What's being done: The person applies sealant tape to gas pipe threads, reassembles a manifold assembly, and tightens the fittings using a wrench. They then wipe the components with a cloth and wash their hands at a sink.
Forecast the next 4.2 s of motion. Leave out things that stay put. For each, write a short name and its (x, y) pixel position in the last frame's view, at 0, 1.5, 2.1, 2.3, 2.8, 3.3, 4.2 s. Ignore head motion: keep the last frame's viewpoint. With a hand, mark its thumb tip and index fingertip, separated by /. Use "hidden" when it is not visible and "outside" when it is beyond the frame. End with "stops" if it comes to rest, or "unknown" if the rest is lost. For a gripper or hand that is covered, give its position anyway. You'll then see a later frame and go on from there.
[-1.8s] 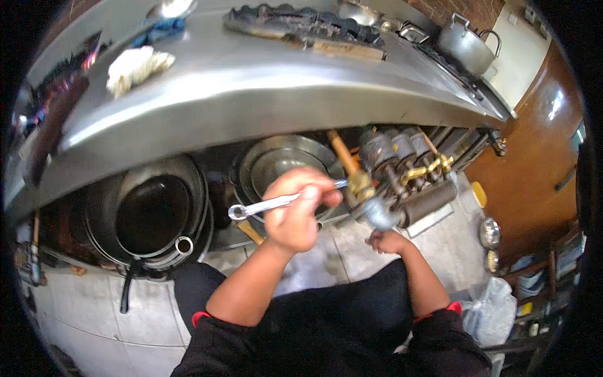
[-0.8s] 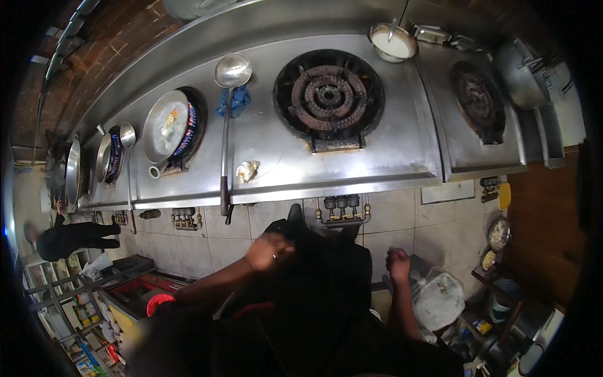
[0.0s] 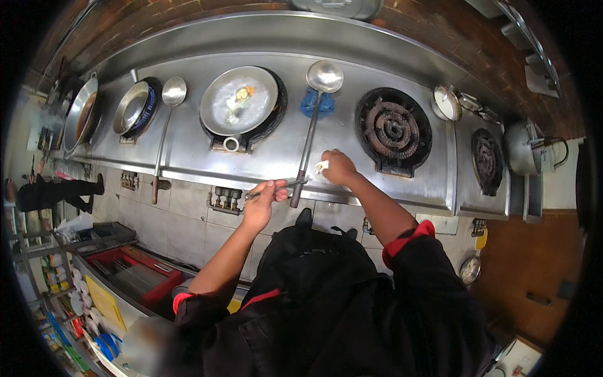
silver wrench: (277, 188) (341, 182) (340, 171) (328, 174) outside hidden hidden
crumpled white cloth: (322, 167) (377, 176) (388, 184) (387, 192) (315, 243) (279, 256) hidden
left hand: (269, 181)/(283, 182) (345, 187)/(339, 186) (335, 177)/(331, 174) (336, 180)/(331, 182) outside unknown
right hand: (326, 170)/(324, 162) (367, 175)/(366, 178) (384, 183)/(381, 186) (385, 185)/(383, 188) (310, 236)/(314, 237) (270, 254)/(278, 253) (204, 273)/(215, 271)

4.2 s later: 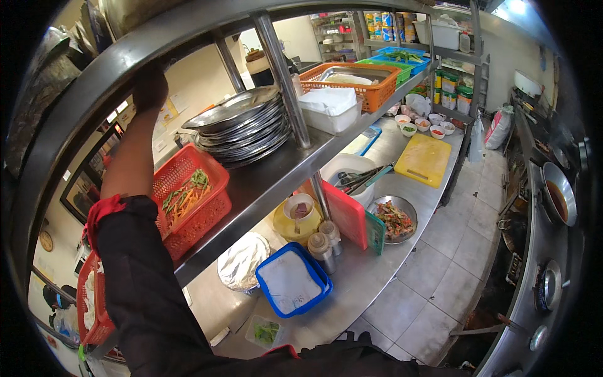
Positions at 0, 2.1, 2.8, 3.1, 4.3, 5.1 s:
crumpled white cloth: hidden hidden (427, 329) (435, 376) outside outside
right hand: (415, 318)/(408, 326) (391, 350)/(389, 364) (426, 332)/(427, 323) (436, 376)/(435, 370) outside outside

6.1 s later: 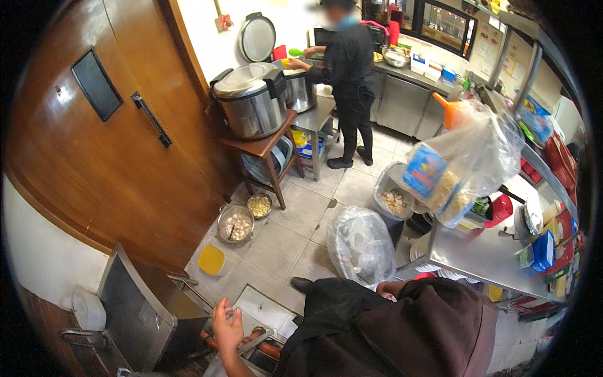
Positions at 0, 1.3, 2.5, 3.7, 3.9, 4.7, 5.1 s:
yellow and green sponge: hidden (82, 306) (94, 306) hidden hidden (126, 348) hidden
left hand: (238, 313)/(225, 301) (109, 357)/(104, 342) (117, 342)/(121, 339) (127, 332)/(133, 335) (127, 337)/(133, 341) (127, 347)/(127, 349) (123, 339)/(126, 338)
right hand: (375, 299)/(374, 296) (113, 267)/(121, 280) (91, 303)/(90, 304) (127, 345)/(132, 346) (122, 344)/(130, 348) stops

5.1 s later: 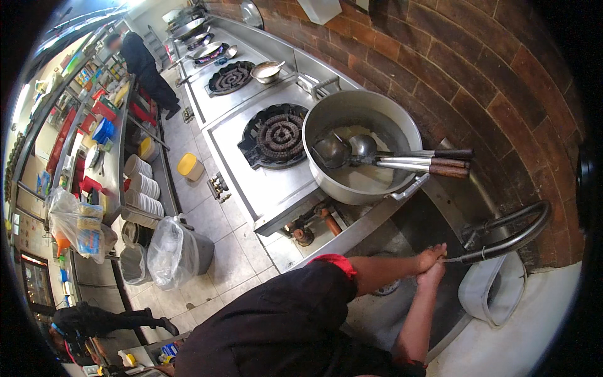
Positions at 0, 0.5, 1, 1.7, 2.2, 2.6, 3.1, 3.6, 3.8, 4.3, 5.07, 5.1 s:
left hand: (443, 253)/(443, 254) (424, 264)/(426, 259) (437, 243)/(436, 237) (446, 252)/(446, 250) (437, 254)/(434, 249) (427, 269)/(429, 262) (431, 261)/(426, 261) (452, 257)/(452, 259) (436, 239)/(430, 235) (438, 254)/(427, 259) (342, 313)/(345, 304) (343, 313)/(346, 304)
right hand: (445, 251)/(437, 247) (437, 248)/(434, 240) (448, 248)/(434, 239) (449, 243)/(440, 239) (440, 251)/(437, 249) (438, 248)/(442, 245) (485, 268)/(486, 269) (468, 254)/(461, 252) (435, 236)/(422, 235) (414, 262)/(418, 257) (416, 283)/(409, 279) (404, 295)/(399, 293)

